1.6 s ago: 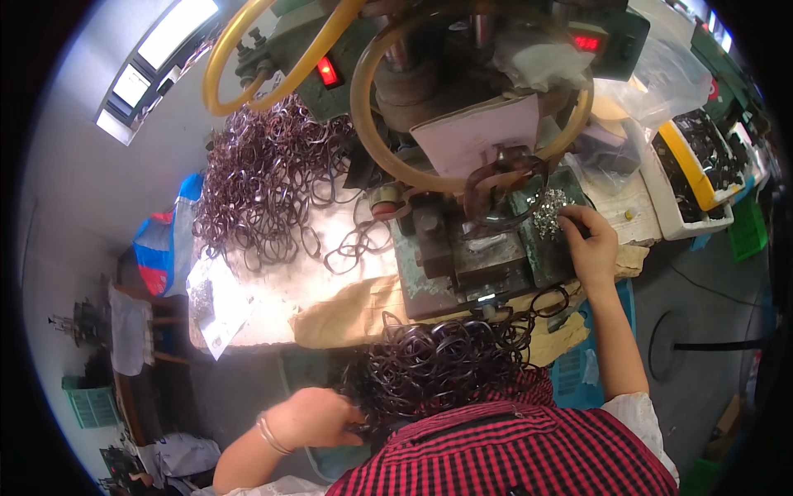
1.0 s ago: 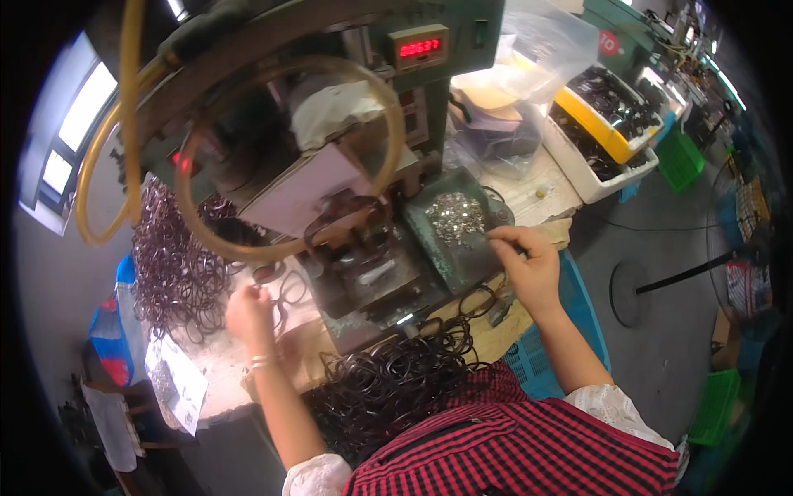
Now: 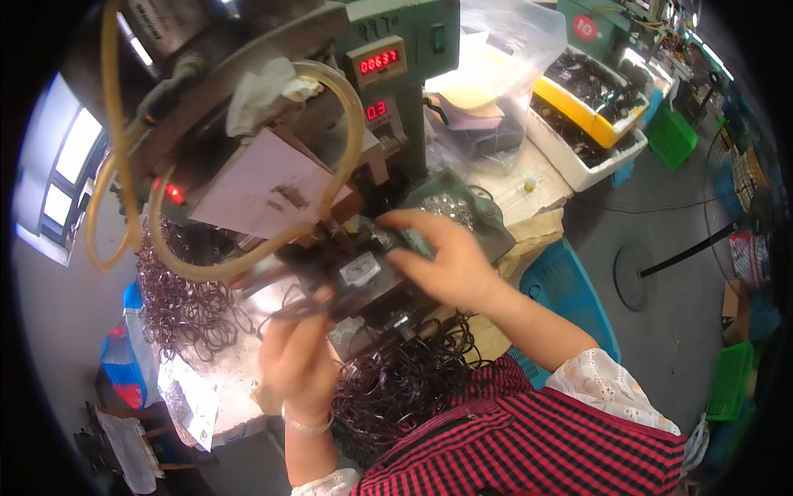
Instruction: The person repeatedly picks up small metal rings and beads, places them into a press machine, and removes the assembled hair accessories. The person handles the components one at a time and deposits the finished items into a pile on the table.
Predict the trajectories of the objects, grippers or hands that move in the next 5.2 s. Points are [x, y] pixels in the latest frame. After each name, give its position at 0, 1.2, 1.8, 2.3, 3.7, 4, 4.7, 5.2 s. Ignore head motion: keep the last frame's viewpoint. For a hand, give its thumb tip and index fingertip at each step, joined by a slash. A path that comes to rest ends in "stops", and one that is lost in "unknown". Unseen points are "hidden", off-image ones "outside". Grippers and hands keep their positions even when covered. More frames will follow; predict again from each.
dark brown eyeglass frame: [292, 298] [333, 236] [333, 236] hidden hidden hidden hidden hidden
dark brown eyeglass frame: hidden hidden [234, 314] [204, 322] [335, 232] [335, 232] [335, 232] hidden
dark brown eyeglass frame: hidden hidden hidden hidden hidden hidden [256, 290] [240, 331]
left hand: [309, 313]/[316, 294] [248, 322]/[244, 327] [228, 309]/[220, 300] [215, 314]/[197, 284] [302, 372]/[291, 362] [205, 328]/[207, 316] [249, 289]/[255, 286] [217, 323]/[222, 311]
right hand: [399, 255]/[389, 218] [455, 216]/[456, 212] [455, 234]/[451, 226] [358, 264]/[353, 217] [472, 238]/[472, 231] [458, 235]/[457, 226] [381, 246]/[376, 233] [355, 264]/[350, 228]

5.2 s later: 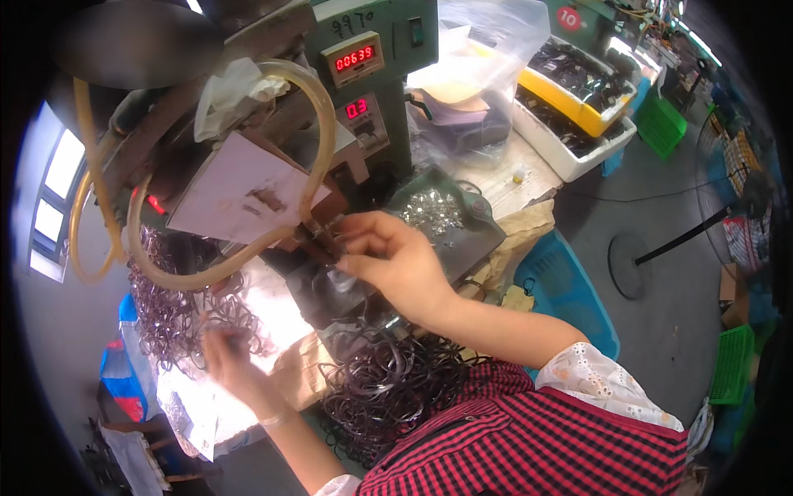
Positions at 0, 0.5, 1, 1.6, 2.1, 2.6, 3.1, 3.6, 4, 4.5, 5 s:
dark brown eyeglass frame: [233, 337] [269, 304] [309, 250] [317, 237] [317, 237] [317, 237] hidden hidden hidden hidden hidden
dark brown eyeglass frame: hidden hidden hidden hidden hidden [243, 304] [184, 362] [310, 295] [308, 260] [337, 229] [315, 235]
left hand: [211, 330]/[216, 318] [290, 323]/[294, 307] [323, 283]/[331, 273] [302, 369]/[291, 360] [222, 305]/[220, 304] [238, 304]/[236, 299] [208, 364]/[187, 345] [328, 337]/[335, 326] [311, 298]/[323, 280] [335, 292]/[340, 273] [253, 330]/[247, 333]
right hand: [343, 265]/[337, 229] [426, 271]/[415, 269] [451, 209]/[450, 199] [470, 233]/[471, 227] [460, 231]/[460, 223] [371, 248]/[365, 228] [353, 280]/[347, 236] [434, 245]/[435, 231] [429, 229]/[436, 224] [439, 207]/[445, 204] [431, 223]/[428, 214]

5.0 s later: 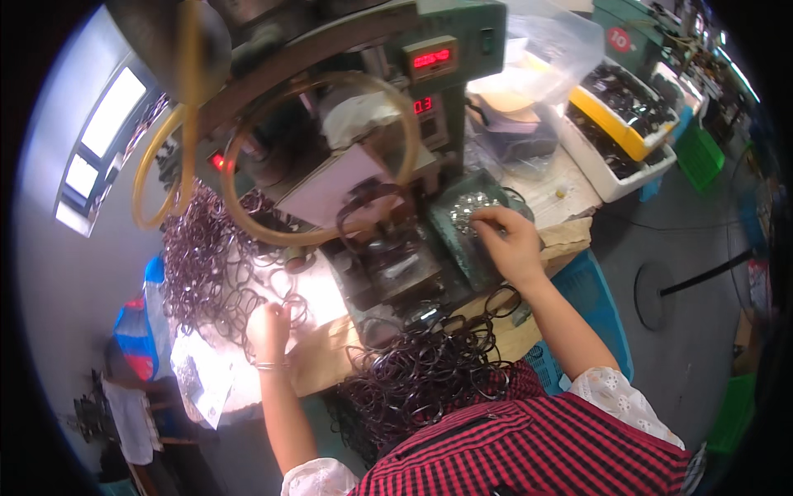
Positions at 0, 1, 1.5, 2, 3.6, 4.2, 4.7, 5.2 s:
dark brown eyeglass frame: [287, 298] [282, 287] [350, 291] [360, 225] [370, 229] hidden hidden hidden
dark brown eyeglass frame: hidden hidden hidden hidden [285, 297] [282, 313] [380, 230] [395, 218]
left hand: [283, 307]/[277, 309] [301, 305]/[291, 293] [340, 310]/[343, 296] [367, 274]/[381, 255] [277, 297]/[268, 282] [304, 315]/[307, 307] [373, 274]/[389, 259] [220, 347]/[209, 338]
right hand: [478, 225]/[477, 216] [413, 244]/[413, 216] [424, 261]/[411, 232] [460, 215]/[463, 213] [413, 242]/[412, 214] [466, 250]/[465, 220] [488, 216]/[491, 212] [519, 231]/[516, 226]

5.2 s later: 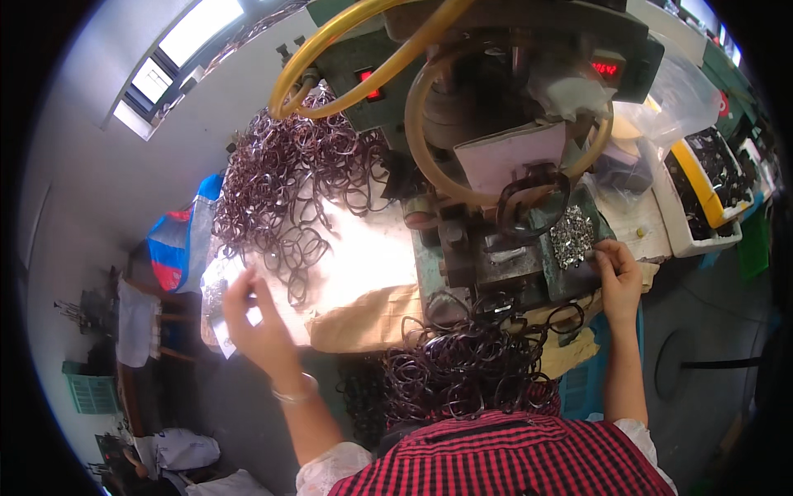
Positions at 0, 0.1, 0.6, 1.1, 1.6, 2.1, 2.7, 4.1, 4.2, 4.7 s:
dark brown eyeglass frame: hidden hidden [295, 255] [309, 253] [312, 271] [374, 194] [398, 213] [378, 187] [399, 243] [521, 204]
left hand: [269, 285]/[260, 272] [251, 275]/[245, 268] [297, 273]/[295, 282] [299, 257]/[301, 253] [316, 280]/[298, 250] [361, 229]/[364, 207] [367, 233]/[364, 206] [355, 221]/[356, 202] [376, 249]/[387, 232] [471, 243]/[491, 233]
right hand: [597, 252]/[595, 247] [592, 247]/[591, 240] [608, 269]/[609, 262] [511, 232]/[517, 209] [497, 246]/[505, 210] [564, 227]/[569, 227] [573, 218]/[569, 210] [512, 247]/[490, 241] [507, 245]/[484, 240] [581, 263]/[588, 243]

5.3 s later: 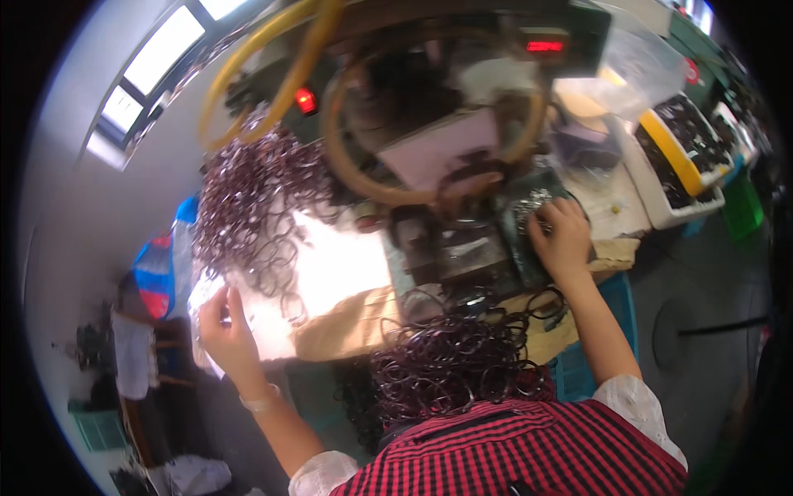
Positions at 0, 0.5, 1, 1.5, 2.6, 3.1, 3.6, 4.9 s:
dark brown eyeglass frame: [290, 293] [317, 261] [323, 273] [321, 281] [469, 193] [469, 193] [469, 193] hidden
dark brown eyeglass frame: hidden hidden hidden hidden [277, 258] [277, 258] [321, 263] [515, 188]
left hand: [239, 294]/[230, 297] [329, 279]/[325, 267] [321, 270]/[319, 261] [330, 286]/[328, 265] [431, 438]/[437, 412] [280, 261]/[270, 273] [322, 261]/[316, 254] [389, 274]/[385, 255]
right hand: [535, 217]/[543, 218] [581, 243]/[582, 237] [478, 222]/[479, 199] [471, 246]/[474, 200] [560, 233]/[561, 224] [559, 229]/[560, 222] [477, 224]/[484, 193] [540, 209]/[544, 207]

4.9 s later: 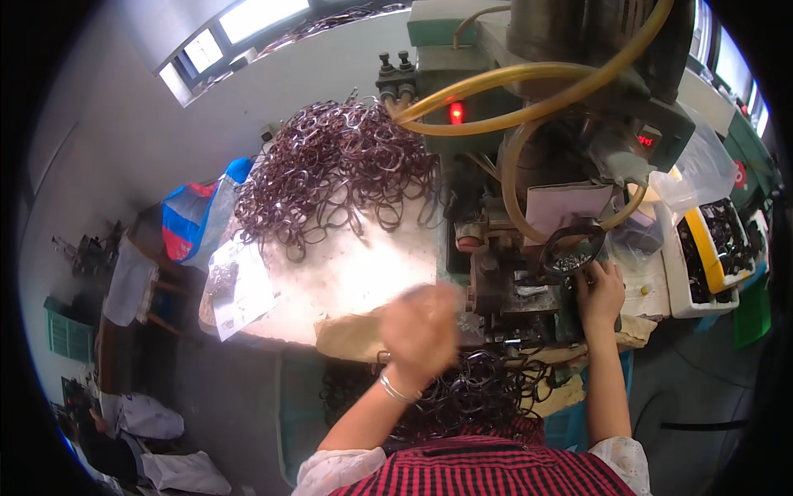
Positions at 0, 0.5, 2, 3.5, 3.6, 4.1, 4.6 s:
dark brown eyeglass frame: hidden [377, 207] [449, 291] [556, 249] [556, 249] [556, 249] hidden
dark brown eyeglass frame: hidden hidden hidden hidden hidden [370, 274] [395, 323]
left hand: [447, 296]/[452, 278] [386, 211]/[383, 205] [451, 305]/[472, 293] [293, 262]/[289, 261] [308, 274]/[300, 272] [372, 269]/[365, 258] [412, 315]/[413, 297]
right hand: [582, 273]/[587, 272] [577, 271]/[583, 263] [591, 314]/[602, 301] [620, 319]/[622, 310] [623, 327]/[625, 318] [534, 270]/[540, 248] [540, 288]/[544, 257]

